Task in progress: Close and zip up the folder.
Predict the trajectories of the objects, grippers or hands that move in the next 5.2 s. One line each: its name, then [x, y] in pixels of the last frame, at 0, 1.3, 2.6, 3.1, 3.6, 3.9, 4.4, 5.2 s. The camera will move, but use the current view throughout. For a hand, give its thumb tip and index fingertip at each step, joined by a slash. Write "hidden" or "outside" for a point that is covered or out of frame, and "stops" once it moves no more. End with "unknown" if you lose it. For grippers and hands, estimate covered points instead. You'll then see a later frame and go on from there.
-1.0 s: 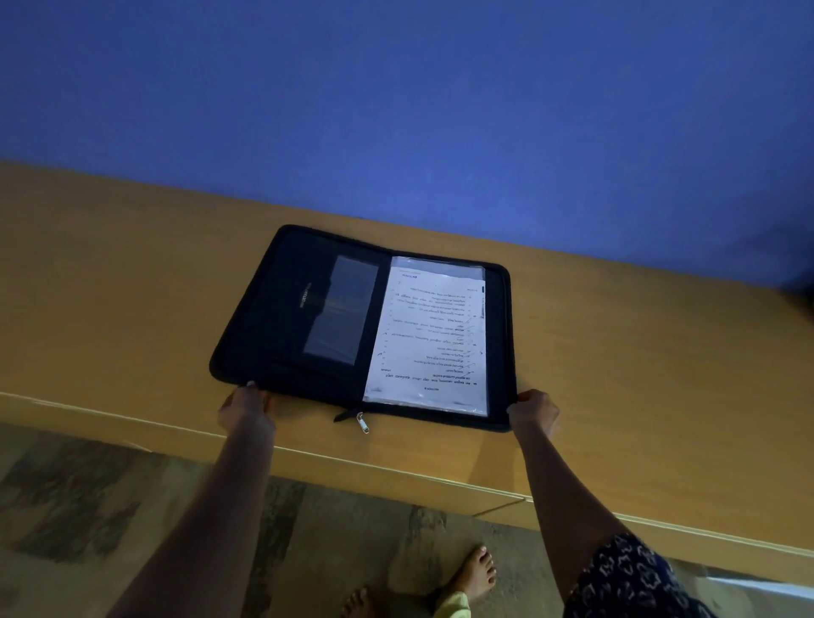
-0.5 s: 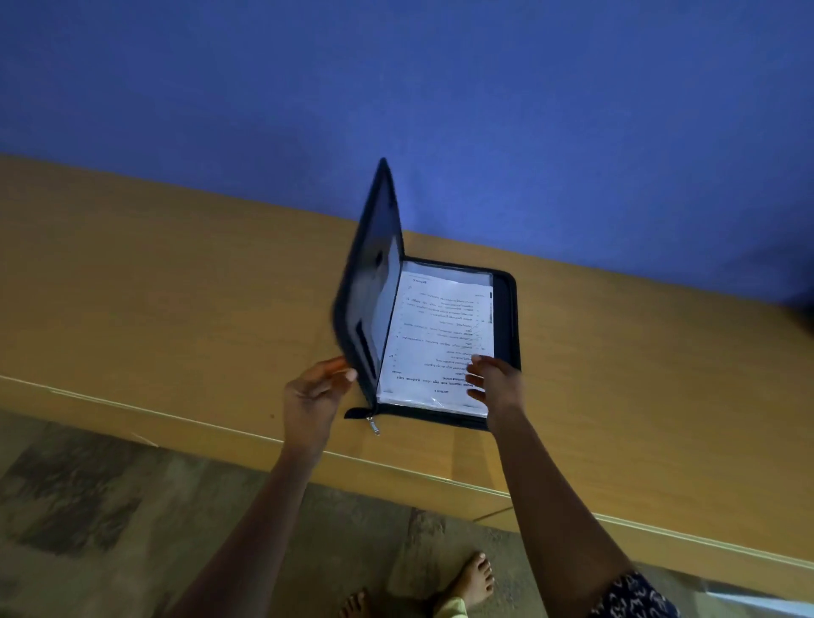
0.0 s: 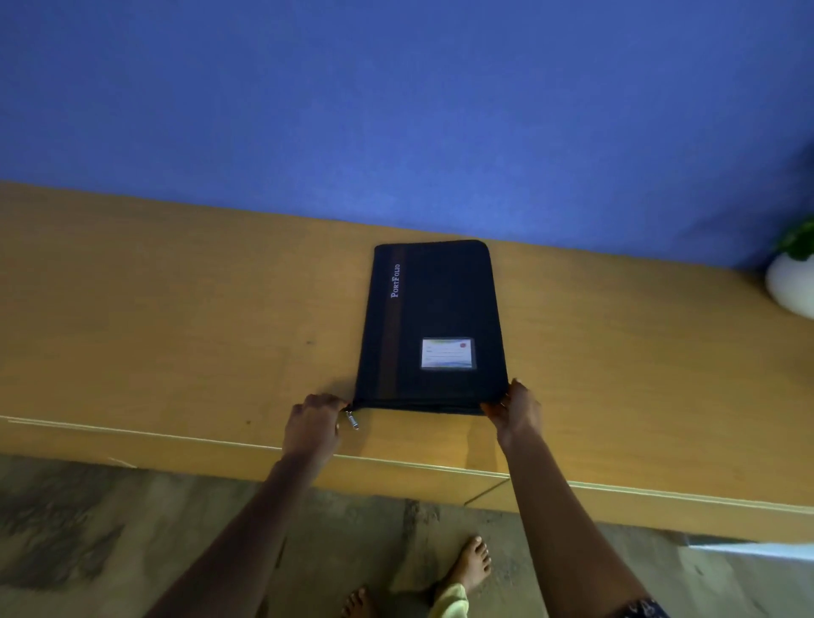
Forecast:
black zippered portfolio folder: [431, 325] [444, 333] [418, 339] [418, 341] [417, 343] [419, 345] [416, 345] [428, 332]
left hand: [335, 419]/[346, 395] [376, 419]/[384, 415] [443, 442]/[461, 412] [437, 479]/[458, 434] [491, 390]/[476, 344] [490, 372]/[479, 332] [486, 292]/[480, 277] [468, 259]/[463, 249]
right hand: [506, 387]/[497, 386] [400, 433]/[394, 432] [470, 440]/[464, 446] [494, 369]/[488, 375] [491, 369]/[486, 370] [498, 344]/[492, 344] [496, 318]/[494, 318] [490, 273]/[486, 272]

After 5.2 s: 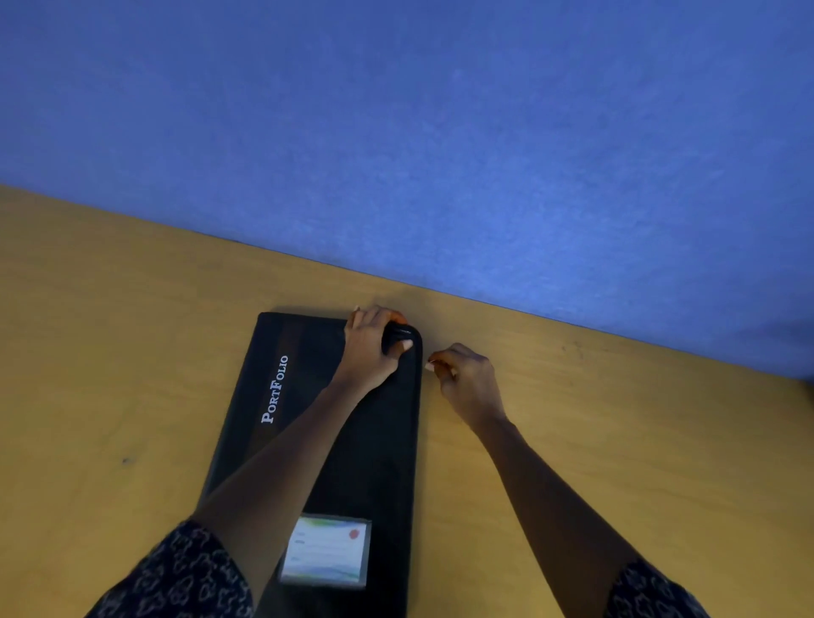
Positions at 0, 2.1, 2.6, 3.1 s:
black zippered portfolio folder: [318, 459] [338, 444] [327, 435] [331, 440]
left hand: [405, 340]/[400, 323] [367, 345]/[362, 327] unknown
right hand: [434, 366]/[430, 362] [421, 332]/[419, 330] [301, 308]/[300, 305] [363, 318]/[360, 323]

